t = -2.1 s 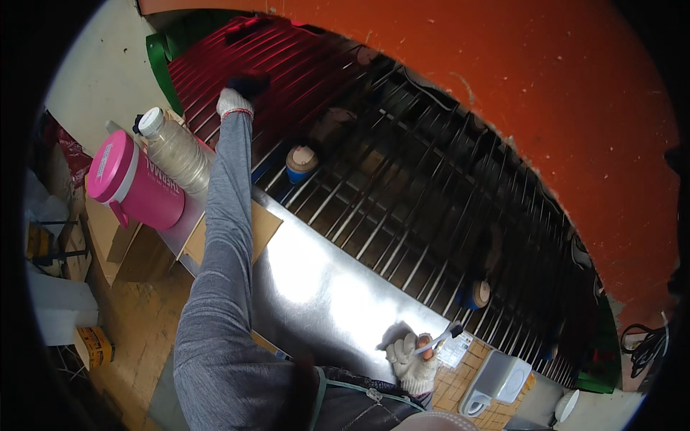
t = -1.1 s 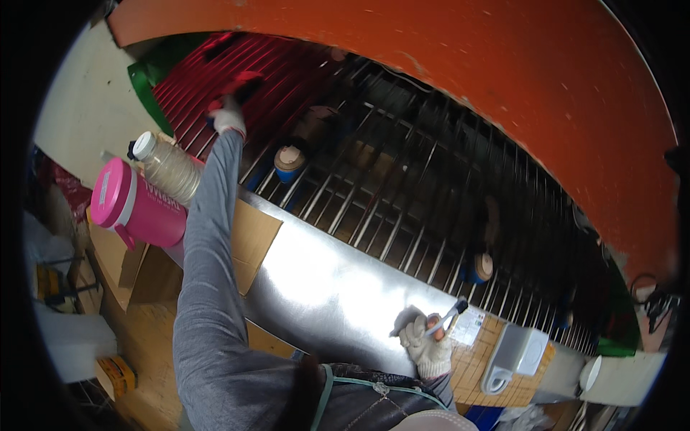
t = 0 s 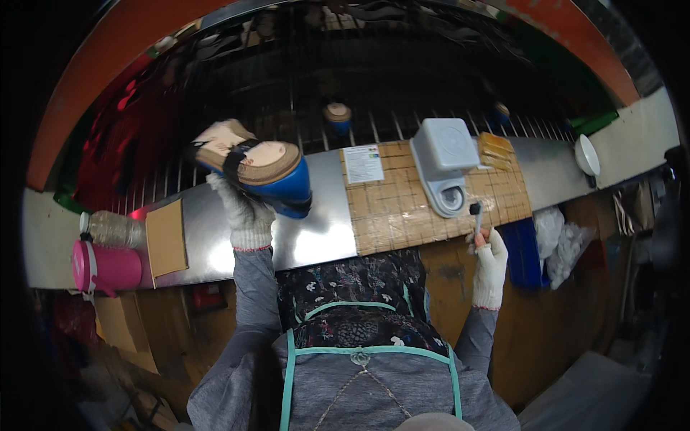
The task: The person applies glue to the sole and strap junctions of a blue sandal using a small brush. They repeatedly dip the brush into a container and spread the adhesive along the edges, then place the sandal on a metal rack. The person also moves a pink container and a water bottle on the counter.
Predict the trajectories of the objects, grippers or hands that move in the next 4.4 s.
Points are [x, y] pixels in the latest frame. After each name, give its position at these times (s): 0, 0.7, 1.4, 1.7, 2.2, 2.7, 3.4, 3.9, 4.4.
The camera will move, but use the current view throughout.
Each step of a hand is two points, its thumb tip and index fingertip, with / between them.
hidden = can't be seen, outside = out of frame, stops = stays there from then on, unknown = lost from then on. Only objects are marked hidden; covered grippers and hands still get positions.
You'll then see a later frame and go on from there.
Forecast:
sandal with black straps on blue last: [257, 167] [245, 211] [347, 207] [346, 201] [335, 205] [336, 206] [333, 202] [322, 200] [322, 200]
small glue brush with pale handle: [478, 220] [458, 202] [436, 182] [378, 185] [370, 136] [368, 153] [365, 182] [362, 189] [350, 172]
left hand: [201, 179]/[227, 141] [270, 205]/[234, 178] [346, 196]/[336, 182] [342, 202]/[331, 189] [333, 210]/[324, 201] [331, 207]/[322, 198] [330, 196]/[320, 187] [318, 193]/[310, 185] [314, 193]/[312, 186]
right hand: [475, 236]/[474, 231] [473, 219]/[472, 217] [461, 198]/[466, 189] [390, 207]/[386, 192] [388, 161]/[388, 143] [392, 170]/[390, 150] [396, 184]/[387, 167] [387, 206]/[382, 190] [393, 193]/[380, 169]

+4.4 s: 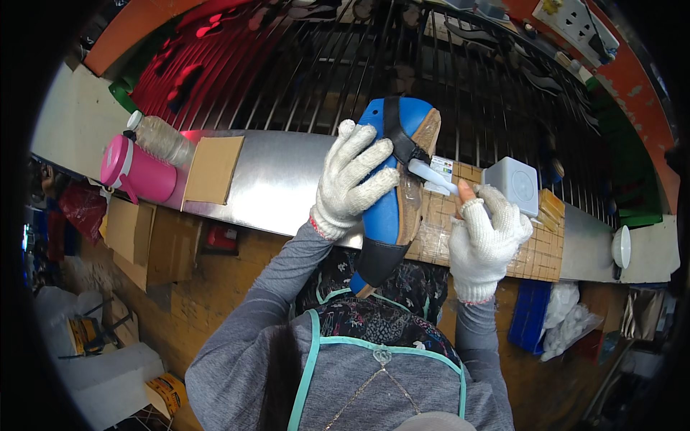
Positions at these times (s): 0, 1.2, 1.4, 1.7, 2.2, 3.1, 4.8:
sandal with black straps on blue last: [394, 192] [389, 181] [390, 176] [381, 171] [378, 171] [386, 173] [416, 181]
small glue brush with pale handle: [433, 177] [427, 217] [435, 180] [421, 217] [423, 205] [411, 229] [437, 202]
left hand: [389, 182]/[395, 176] [397, 169]/[384, 148] [393, 161]/[382, 140] [385, 159]/[373, 138] [379, 160]/[377, 147] [387, 156]/[377, 130] [398, 167]/[398, 139]
right hand: [462, 212]/[463, 185] [440, 224]/[439, 210] [443, 204]/[441, 194] [432, 239]/[429, 228] [438, 226]/[444, 212] [421, 244]/[428, 230] [441, 217]/[443, 203]

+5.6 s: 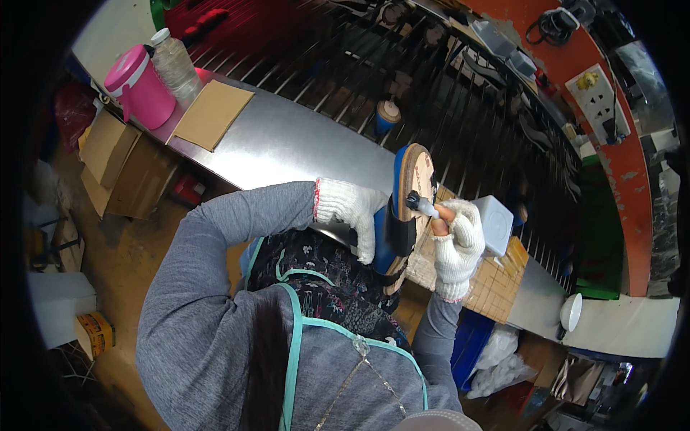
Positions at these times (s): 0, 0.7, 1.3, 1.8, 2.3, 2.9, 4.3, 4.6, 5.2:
sandal with black straps on blue last: [403, 218] [383, 229] [355, 204] [391, 222] [405, 230] [403, 224] [394, 213] [396, 209] [402, 208]
small glue brush with pale handle: [427, 208] [423, 238] [462, 275] [459, 249] [434, 219] [436, 209] [418, 213] [410, 230] [407, 249]
left hand: [364, 263]/[397, 243] [346, 268]/[384, 248] [344, 164]/[384, 194] [385, 171]/[404, 197] [408, 210]/[408, 200] [410, 204]/[408, 200] [398, 172]/[404, 180] [400, 167]/[406, 172] [409, 170]/[413, 170]
right hand: [429, 222]/[435, 206] [435, 254]/[436, 245] [463, 296]/[467, 294] [458, 270]/[463, 266] [435, 241]/[442, 231] [440, 229]/[449, 218] [426, 237]/[435, 227] [415, 249]/[424, 240] [411, 266]/[420, 254]

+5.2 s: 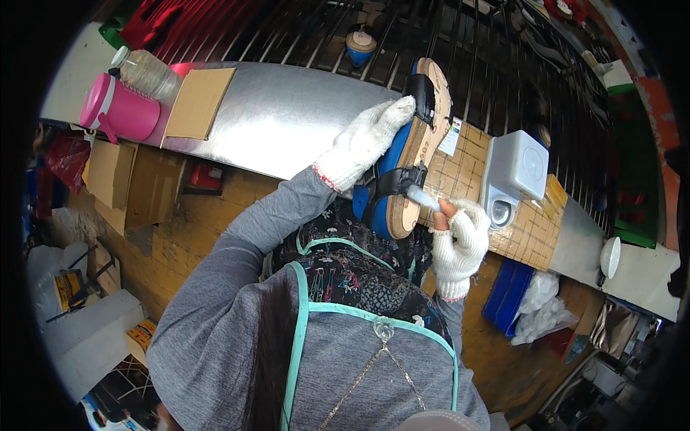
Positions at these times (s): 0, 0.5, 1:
sandal with black straps on blue last: [410, 151] [393, 148] [375, 136]
small glue brush with pale handle: [424, 198] [423, 174] [406, 185]
left hand: [406, 106]/[416, 105] [384, 101]/[397, 109] [364, 93]/[373, 107]
right hand: [432, 217]/[439, 203] [433, 197]/[435, 187] [421, 209]/[426, 196]

